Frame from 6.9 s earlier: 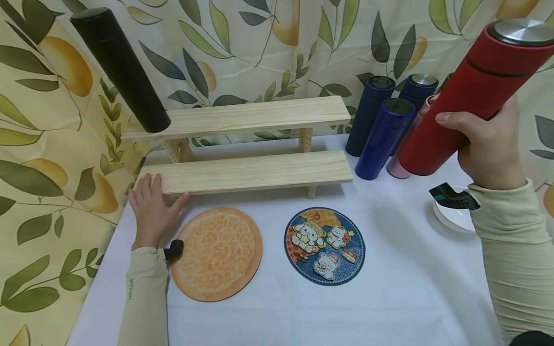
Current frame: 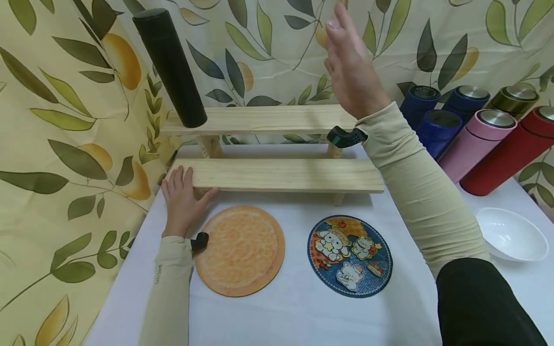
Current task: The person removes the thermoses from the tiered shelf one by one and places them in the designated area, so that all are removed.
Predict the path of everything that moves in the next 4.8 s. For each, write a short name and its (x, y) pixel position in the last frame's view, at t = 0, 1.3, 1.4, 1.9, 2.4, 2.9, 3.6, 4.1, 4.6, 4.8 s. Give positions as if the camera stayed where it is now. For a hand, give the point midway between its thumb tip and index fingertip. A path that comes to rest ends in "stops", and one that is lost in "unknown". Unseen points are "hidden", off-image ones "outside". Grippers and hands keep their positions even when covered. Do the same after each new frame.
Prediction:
black thermos: (173, 69) (173, 69) (173, 69) (173, 69) (173, 69) (171, 70) (175, 69) (172, 69) (176, 66) (182, 61)
right hand: (342, 16) (253, 52) (247, 54) (220, 62) (197, 68) (184, 68) (184, 76) (184, 77) (187, 74) (191, 70)

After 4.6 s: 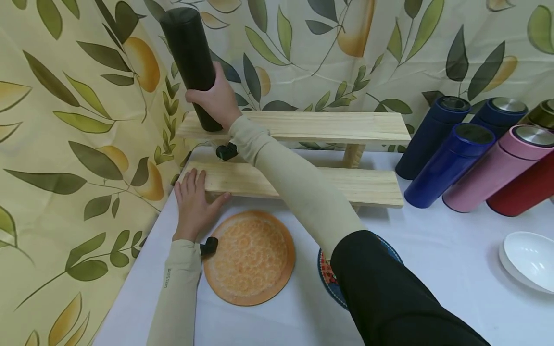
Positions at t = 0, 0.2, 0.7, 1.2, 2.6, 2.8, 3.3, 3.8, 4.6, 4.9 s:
black thermos: (194, 70) (200, 65) (228, 67) (253, 77) (341, 115) (352, 121) (391, 126) (424, 141) (471, 164) (474, 176)
right hand: (205, 78) (209, 74) (234, 74) (256, 83) (336, 120) (347, 125) (382, 132) (412, 145) (453, 165) (458, 173)

